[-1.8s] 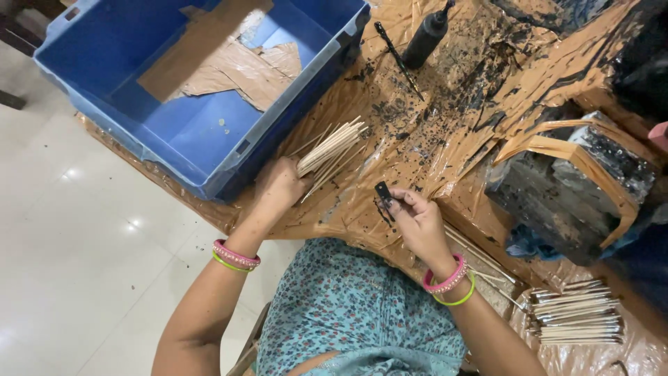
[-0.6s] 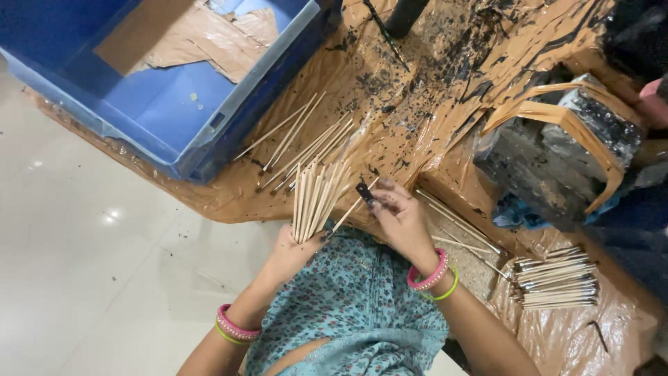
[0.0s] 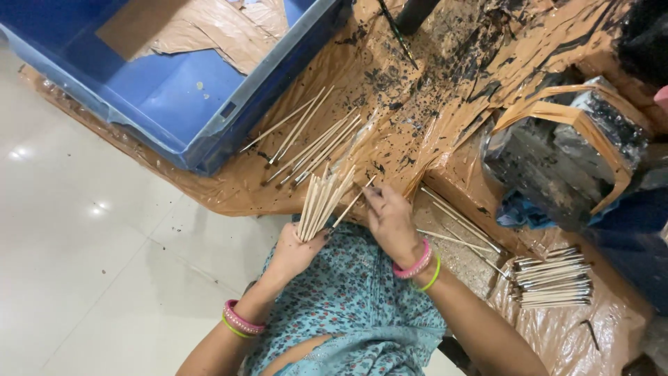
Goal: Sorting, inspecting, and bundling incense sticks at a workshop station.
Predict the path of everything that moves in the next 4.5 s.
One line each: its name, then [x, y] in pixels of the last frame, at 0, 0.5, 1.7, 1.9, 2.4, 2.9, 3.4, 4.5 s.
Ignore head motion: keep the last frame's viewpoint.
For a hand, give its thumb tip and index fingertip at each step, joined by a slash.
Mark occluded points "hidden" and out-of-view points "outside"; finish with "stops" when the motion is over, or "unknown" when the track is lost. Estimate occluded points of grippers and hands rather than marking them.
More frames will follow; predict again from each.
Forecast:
bundle of wooden sticks: [319, 207] [325, 206] [313, 204] [313, 200] [335, 223] [336, 224] [311, 199] [335, 203]
small black scraping blade: [367, 194] [361, 197] [384, 185] [360, 200] [361, 202] [361, 203] [362, 204] hidden
single wooden stick: [354, 202] [355, 198] [318, 120] stops
single wooden stick: hidden hidden [356, 207] [355, 198] [362, 193] [366, 193] [363, 197] [372, 188]
right hand: [368, 208]/[361, 190] [362, 212]/[354, 196] [389, 195]/[384, 182] [366, 212]/[361, 195] [364, 225]/[355, 208] [362, 208]/[363, 198] [359, 224]/[352, 204] [366, 203]/[369, 201]

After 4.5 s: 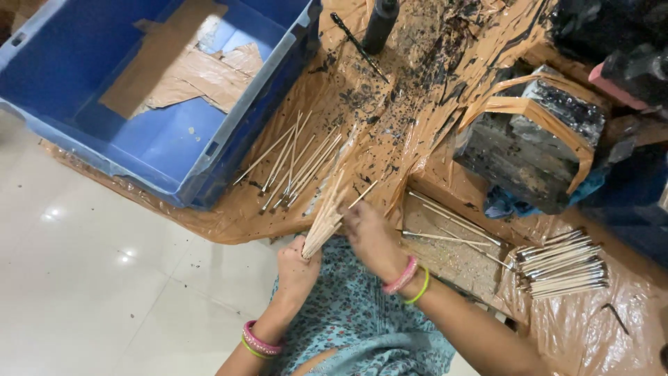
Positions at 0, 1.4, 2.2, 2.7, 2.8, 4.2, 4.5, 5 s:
bundle of wooden sticks: [325, 220] [331, 243] [343, 253] [305, 227] [304, 226] [335, 239] [318, 231] [314, 225]
small black scraping blade: hidden [359, 205] [360, 208] [360, 210] [362, 214] hidden [348, 217] [338, 232]
single wooden stick: [357, 201] [328, 178] stops
left hand: [316, 244]/[312, 243] [323, 264]/[319, 265] [324, 263]/[322, 260] [324, 251]/[322, 261] [323, 250]/[322, 261] [324, 257]/[321, 254] [323, 248]/[323, 253] [322, 248]/[323, 250]
right hand: [353, 215]/[356, 213] [359, 225]/[352, 212] [353, 230]/[355, 225] [360, 232]/[351, 217] [361, 228]/[352, 214] [354, 237]/[351, 227] [355, 235]/[344, 221] [351, 239]/[342, 223]

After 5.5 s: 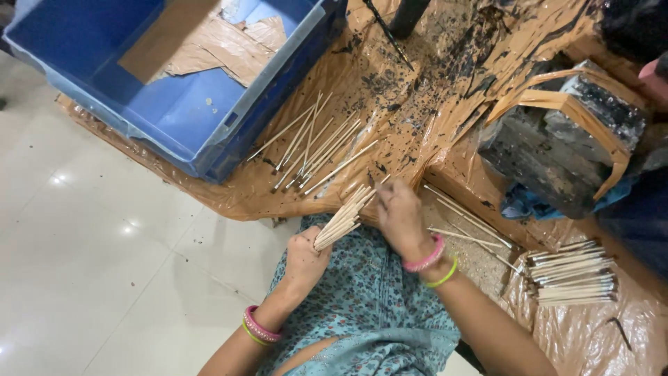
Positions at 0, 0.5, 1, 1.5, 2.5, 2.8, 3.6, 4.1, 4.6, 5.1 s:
bundle of wooden sticks: [341, 219] [275, 163] [324, 214] [321, 213] [317, 216] [318, 215] [331, 220] [326, 213] [318, 211] [311, 209]
small black scraping blade: [375, 187] [383, 195] [383, 197] [350, 223] hidden hidden [374, 201] [353, 226] [373, 205] [377, 208]
single wooden stick: [369, 195] [324, 142] [309, 123] stops
left hand: [329, 235]/[328, 231] [295, 195]/[297, 181] [332, 247]/[336, 247] [326, 239]/[325, 243] [328, 244]/[326, 251] [325, 241]/[323, 244] [332, 238]/[327, 240] stops
right hand: [373, 205]/[370, 194] [389, 209]/[386, 197] [390, 204]/[385, 193] [361, 233]/[352, 215] [355, 236]/[347, 220] [361, 242]/[351, 224] [374, 221]/[369, 206] [364, 234]/[358, 217] [370, 228]/[364, 211] [360, 243]/[353, 225]

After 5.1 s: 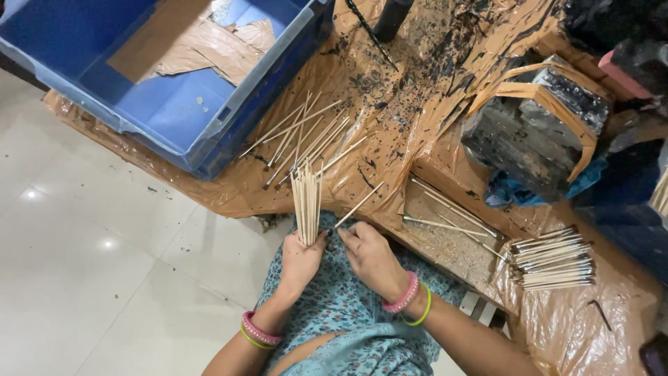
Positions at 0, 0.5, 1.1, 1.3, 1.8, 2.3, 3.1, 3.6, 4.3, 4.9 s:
bundle of wooden sticks: [307, 206] [309, 184] [312, 192] [330, 206] [309, 209] [328, 223] [314, 209] [311, 207] [275, 152] [311, 209]
small black scraping blade: [372, 204] [376, 206] [372, 210] [368, 202] [358, 201] [359, 203] [362, 205] [369, 201] [381, 196] [376, 183]
single wooden stick: [359, 205] [357, 180] [344, 140] [344, 140] [344, 140] [344, 140] [344, 140] [344, 140] hidden hidden
single wooden stick: hidden hidden hidden [355, 218] [352, 207] [355, 209] [357, 207] [357, 208] [338, 157] [333, 160]
left hand: [326, 234]/[326, 238] [324, 212]/[323, 216] [326, 221]/[332, 216] [337, 236]/[344, 231] [320, 237]/[319, 245] [325, 241]/[321, 245] [326, 239]/[325, 250] [325, 237]/[324, 246] [292, 189]/[298, 183] [322, 241]/[323, 240]
right hand: [355, 238]/[348, 221] [373, 220]/[369, 203] [381, 217]/[377, 202] [375, 212]/[370, 201] [363, 215]/[358, 198] [352, 237]/[344, 223] [361, 224]/[354, 207] [357, 230]/[350, 213] [387, 213]/[385, 200] [385, 193]/[381, 181]

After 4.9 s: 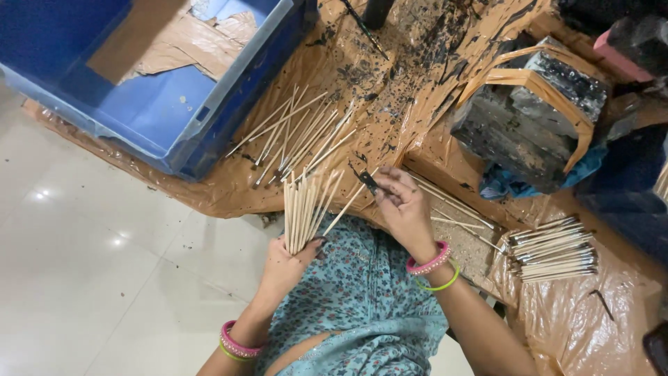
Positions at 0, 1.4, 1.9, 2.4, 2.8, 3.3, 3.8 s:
bundle of wooden sticks: [304, 212] [320, 214] [333, 223] [310, 209] [323, 210] [327, 213] [331, 208]
small black scraping blade: [368, 183] [343, 223] [368, 198] [344, 218] [363, 194] [360, 206] [357, 219]
single wooden stick: [349, 205] [354, 202] [356, 202] [356, 201] [354, 203] [357, 200] [358, 185]
left hand: [317, 244]/[318, 243] [324, 235]/[317, 242] [322, 239]/[317, 234] [323, 232]/[321, 234] [324, 234]/[320, 239] [324, 234]/[319, 234] [319, 225]/[312, 222]
right hand: [378, 193]/[374, 181] [353, 229]/[348, 217] [363, 214]/[359, 206] [354, 229]/[346, 212] [360, 216]/[350, 200] [354, 224]/[347, 208] [354, 228]/[341, 213]

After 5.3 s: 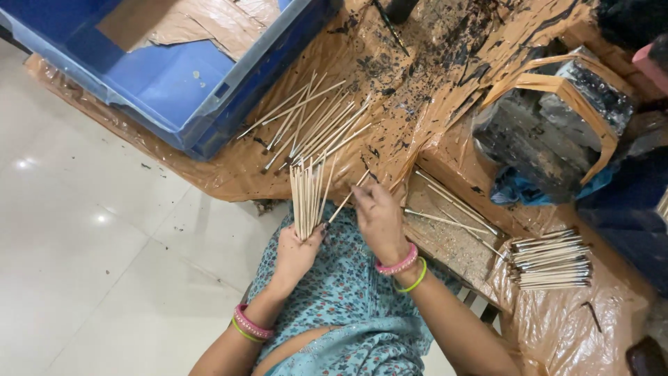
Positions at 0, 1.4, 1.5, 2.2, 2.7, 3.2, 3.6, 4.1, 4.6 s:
bundle of wooden sticks: [306, 203] [300, 205] [304, 207] [308, 208] [308, 176] [294, 173] [314, 199] [320, 214] [331, 227]
small black scraping blade: [356, 194] [355, 198] [355, 198] [364, 184] [345, 213] [376, 183] [376, 180] [369, 191] [360, 203]
single wooden stick: [349, 196] [350, 198] [347, 203] [346, 202] [348, 170] [337, 144] stops
left hand: [322, 228]/[322, 235] [315, 237]/[313, 247] [316, 237]/[315, 247] [319, 234]/[319, 243] [315, 203]/[316, 203] [307, 205]/[310, 203] [325, 232]/[325, 240] [326, 236]/[324, 244] [324, 240]/[321, 244]
right hand: [358, 204]/[353, 189] [342, 231]/[335, 214] [351, 218]/[344, 202] [360, 206]/[354, 190] [348, 218]/[342, 202] [383, 194]/[379, 178] [383, 192]/[380, 180] [367, 209]/[361, 194] [355, 228]/[347, 214]

